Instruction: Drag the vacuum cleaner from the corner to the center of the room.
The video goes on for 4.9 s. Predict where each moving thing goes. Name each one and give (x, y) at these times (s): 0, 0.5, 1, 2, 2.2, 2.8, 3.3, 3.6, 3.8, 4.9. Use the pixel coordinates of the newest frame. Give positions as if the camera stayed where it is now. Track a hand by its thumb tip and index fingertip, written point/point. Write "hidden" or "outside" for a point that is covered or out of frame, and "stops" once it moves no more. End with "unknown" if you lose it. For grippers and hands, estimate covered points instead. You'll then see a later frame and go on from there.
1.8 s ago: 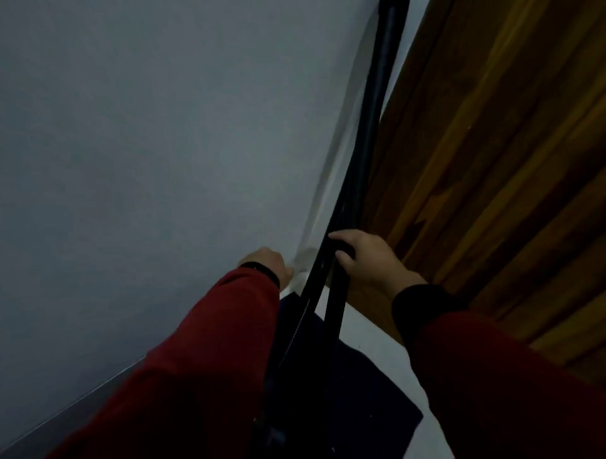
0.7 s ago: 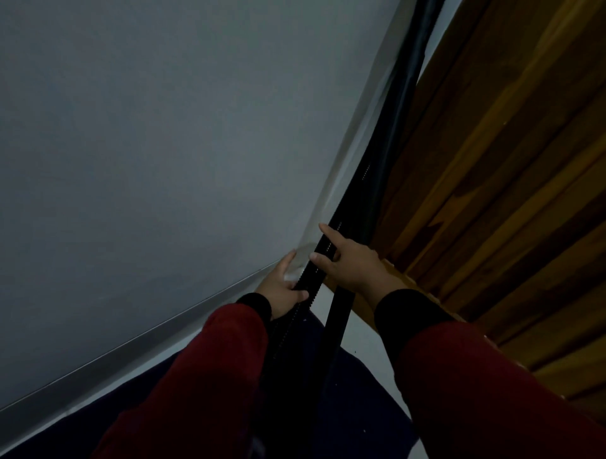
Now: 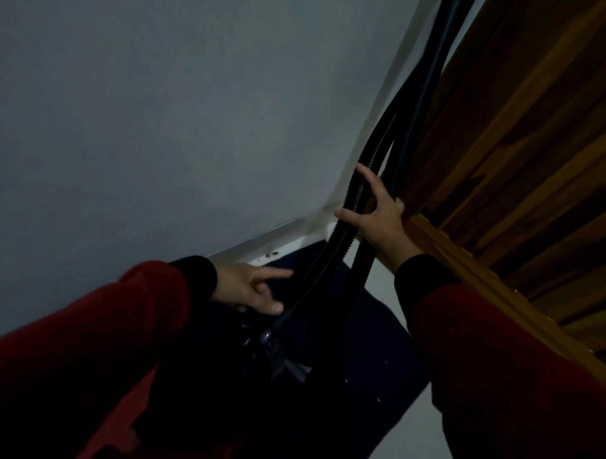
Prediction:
red and black vacuum cleaner canister: (185, 397) (157, 446) (168, 415) hidden hidden hidden hidden hidden hidden hidden
black vacuum wand with hose and floor nozzle: (386, 194) (381, 192) (372, 144) hidden hidden hidden hidden hidden hidden hidden
left hand: (283, 312)/(296, 272) (214, 390)/(244, 325) (256, 344)/(294, 298) unknown
right hand: (338, 211)/(359, 164) (332, 215)/(352, 164) (327, 214)/(315, 145) unknown

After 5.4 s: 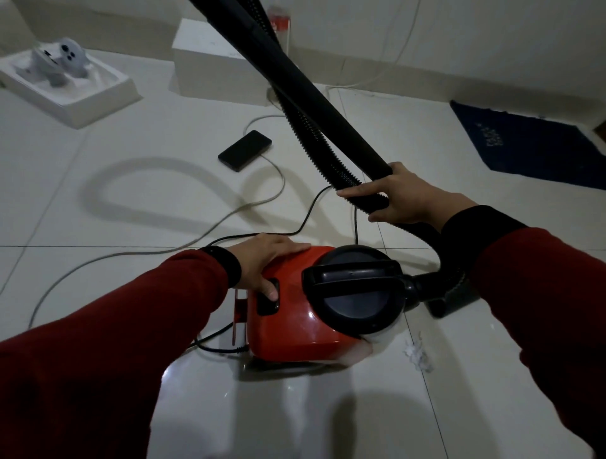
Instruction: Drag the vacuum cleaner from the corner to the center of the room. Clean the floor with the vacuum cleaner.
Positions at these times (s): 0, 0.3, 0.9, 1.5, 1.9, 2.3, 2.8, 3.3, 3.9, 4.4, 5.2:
black vacuum wand with hose and floor nozzle: (365, 159) (353, 162) (388, 143) (539, 44) (386, 151) (345, 214) (411, 278) (525, 256) outside outside outside
left hand: (276, 300)/(309, 244) (282, 286)/(309, 237) (351, 142)/(370, 105) outside unknown
right hand: (363, 217)/(335, 181) (366, 224)/(333, 194) (432, 134)/(443, 111) (553, 69)/(562, 151) (405, 167)/(422, 253) unknown

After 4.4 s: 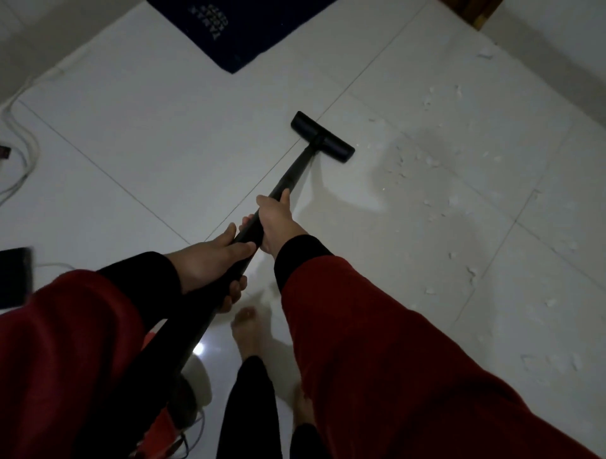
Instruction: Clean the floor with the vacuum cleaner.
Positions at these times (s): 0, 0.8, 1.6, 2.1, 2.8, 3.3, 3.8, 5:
black vacuum wand with hose and floor nozzle: (258, 227) (311, 73) outside outside outside outside outside (403, 65)
left hand: (255, 241)/(243, 216) (312, 58)/(300, 75) outside outside outside outside outside (418, 40)/(420, 33)
right hand: (257, 202)/(283, 191) (317, 59)/(336, 66) outside outside outside outside outside/(464, 10) (406, 61)/(418, 69)

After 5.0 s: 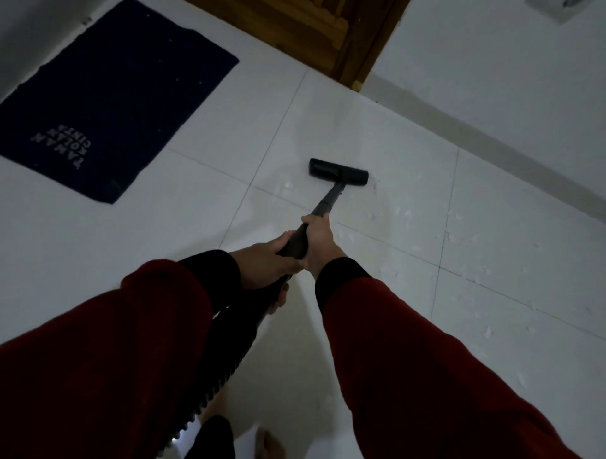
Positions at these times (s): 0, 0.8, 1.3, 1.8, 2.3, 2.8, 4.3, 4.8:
black vacuum wand with hose and floor nozzle: (297, 243) (291, 374) (251, 457) outside outside outside outside outside
left hand: (304, 259)/(305, 228) (301, 431)/(294, 364) outside/(249, 458) outside outside outside unknown
right hand: (300, 222)/(314, 214) (278, 344)/(311, 308) (243, 415)/(281, 367) outside/(257, 430) outside outside outside outside

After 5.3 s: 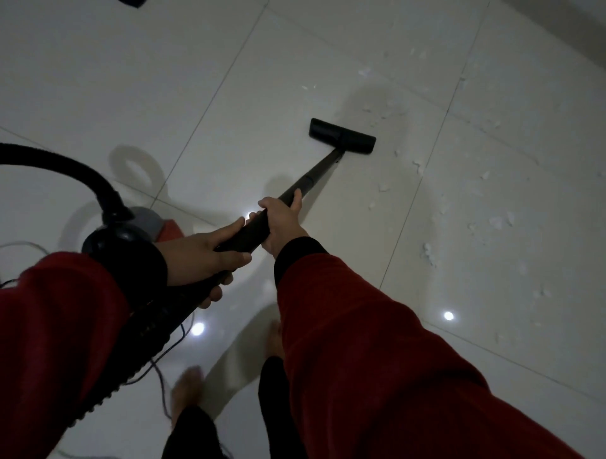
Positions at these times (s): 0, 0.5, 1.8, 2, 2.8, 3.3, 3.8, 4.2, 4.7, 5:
black vacuum wand with hose and floor nozzle: (258, 230) (302, 158) outside outside outside outside outside outside outside outside
left hand: (253, 255)/(253, 212) (302, 171)/(301, 136) outside outside outside outside outside outside outside outside
right hand: (258, 205)/(291, 188) (299, 138)/(328, 130) outside outside outside outside outside outside outside outside

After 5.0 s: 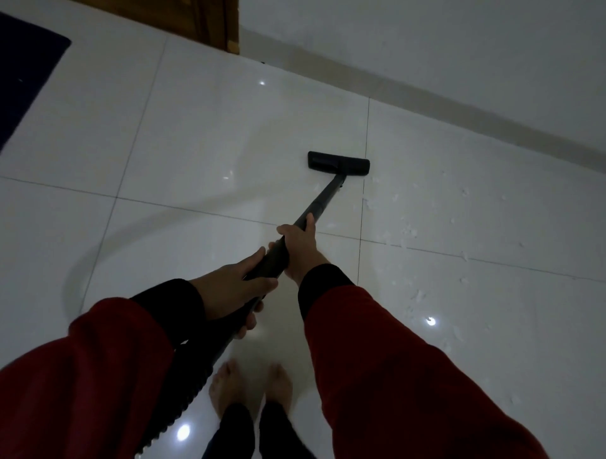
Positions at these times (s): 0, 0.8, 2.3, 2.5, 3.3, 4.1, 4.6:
black vacuum wand with hose and floor nozzle: (276, 257) (284, 395) outside outside outside outside outside
left hand: (279, 277)/(271, 239) (290, 456)/(278, 390) outside outside outside outside unknown
right hand: (277, 231)/(305, 214) (280, 353)/(307, 317) outside outside outside outside outside

